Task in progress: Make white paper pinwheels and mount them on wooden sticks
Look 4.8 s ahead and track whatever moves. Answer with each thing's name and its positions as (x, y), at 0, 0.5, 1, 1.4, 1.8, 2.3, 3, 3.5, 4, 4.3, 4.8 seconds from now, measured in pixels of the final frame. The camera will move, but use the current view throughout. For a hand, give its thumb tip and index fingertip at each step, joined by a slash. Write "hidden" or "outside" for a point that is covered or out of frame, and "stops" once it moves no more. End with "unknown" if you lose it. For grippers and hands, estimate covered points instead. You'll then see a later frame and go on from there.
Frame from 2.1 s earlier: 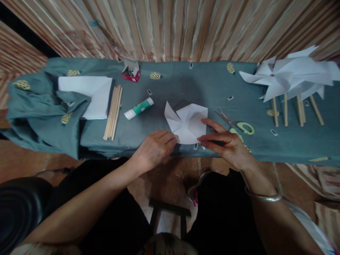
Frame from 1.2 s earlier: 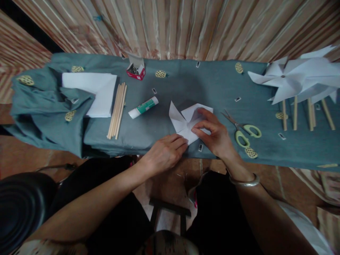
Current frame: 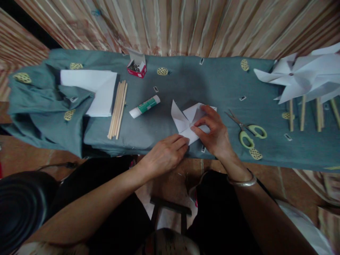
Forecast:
left hand: (185, 151)/(186, 149) (185, 150)/(190, 144) (186, 150)/(192, 146) (189, 150)/(195, 144) (190, 150)/(196, 142) (190, 150)/(197, 144) (188, 151)/(196, 145) (181, 137)/(187, 128) (179, 165)/(187, 155) (190, 145)/(198, 137) (187, 143)/(193, 134)
right hand: (193, 127)/(195, 128) (193, 128)/(196, 128) (193, 127)/(195, 128) (195, 128)/(194, 128) (195, 127)/(193, 128) (194, 127)/(192, 128) (197, 135)/(186, 128) (195, 135)/(184, 127) (198, 136)/(188, 127) (202, 134)/(191, 122) (202, 134)/(191, 123)

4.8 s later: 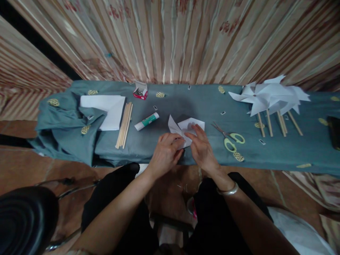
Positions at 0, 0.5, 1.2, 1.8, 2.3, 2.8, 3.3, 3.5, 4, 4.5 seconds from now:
white paper pinwheel: (185, 130) (186, 132) (188, 136) (192, 133) (194, 136) (191, 133) stops
left hand: (182, 149)/(187, 142) (179, 145)/(185, 144) (193, 155)/(193, 153) (198, 149)/(197, 150) (194, 154)/(193, 154) (190, 148)/(192, 148) (188, 145)/(189, 145) stops
right hand: (194, 142)/(185, 133) (201, 126)/(201, 115) (205, 142)/(205, 135) (211, 140)/(209, 136) (215, 152)/(201, 146) (203, 149)/(199, 147) (201, 149)/(191, 139) (201, 149)/(193, 139) (200, 149)/(190, 140) (199, 149)/(190, 140)

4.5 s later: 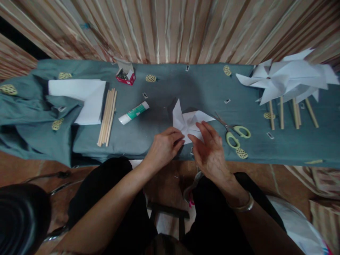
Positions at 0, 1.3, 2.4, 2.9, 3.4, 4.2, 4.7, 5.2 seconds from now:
left hand: (183, 140)/(185, 140) (183, 141)/(186, 139) (164, 129)/(172, 126) (174, 123)/(182, 118) (244, 178)/(252, 177) (242, 197)/(243, 193) (189, 154)/(195, 155) (170, 138)/(160, 112)
right hand: (196, 146)/(184, 136) (194, 140)/(179, 127) (192, 136)/(183, 131) (189, 136)/(182, 132) unknown

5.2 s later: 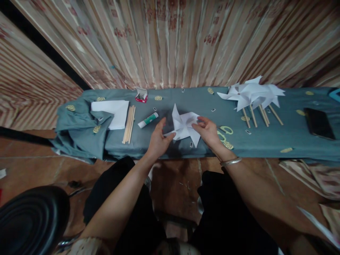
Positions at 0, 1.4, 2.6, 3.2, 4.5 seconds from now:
white paper pinwheel: (184, 126) (179, 128) (138, 109) (118, 100) (84, 102)
left hand: (175, 134)/(167, 118) (178, 130)/(165, 112) (143, 113)/(125, 100) (120, 99)/(108, 89) (88, 108)/(77, 101)
right hand: (191, 124)/(195, 118) (185, 130)/(191, 115) (190, 127)/(190, 121) (167, 135)/(161, 132) (140, 97)/(142, 97)

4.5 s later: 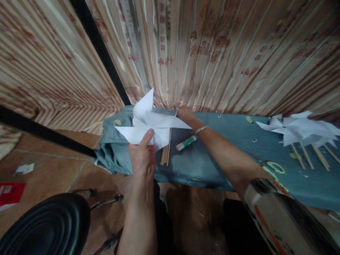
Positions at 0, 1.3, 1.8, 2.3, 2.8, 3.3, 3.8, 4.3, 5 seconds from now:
white paper pinwheel: (150, 124) (206, 134) (214, 135) (215, 134) (214, 134) (214, 134) (219, 136) (241, 144) (246, 150)
small metal thumbtack: hidden hidden hidden hidden hidden hidden hidden (258, 156) (249, 154)
left hand: (153, 130)/(144, 122) (213, 138)/(197, 125) (219, 139)/(207, 129) (222, 138)/(208, 129) (220, 138)/(207, 127) (220, 139)/(207, 127) (222, 140)/(209, 128) (243, 148)/(231, 137) (249, 152)/(236, 138)
right hand: (177, 116)/(177, 115) (235, 153)/(229, 149) (228, 150)/(221, 149) (222, 152)/(219, 151) (224, 153)/(220, 152) (226, 153)/(224, 153) (242, 152)/(237, 151) (262, 160)/(259, 158) (253, 158)/(250, 156)

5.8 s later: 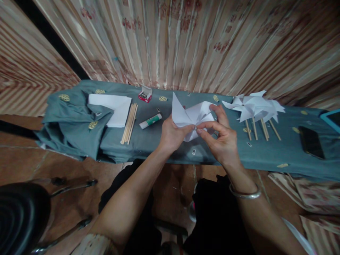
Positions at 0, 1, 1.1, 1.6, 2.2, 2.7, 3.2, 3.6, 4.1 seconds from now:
left hand: (195, 126)/(189, 114) (196, 129)/(188, 113) (196, 129)/(188, 113) (196, 129)/(190, 119) (196, 130)/(190, 126) stops
right hand: (198, 129)/(198, 129) (196, 129)/(197, 130) (196, 129)/(198, 129) (194, 131)/(209, 110) (195, 131)/(198, 130) (197, 131)/(199, 131) (195, 131)/(198, 128) stops

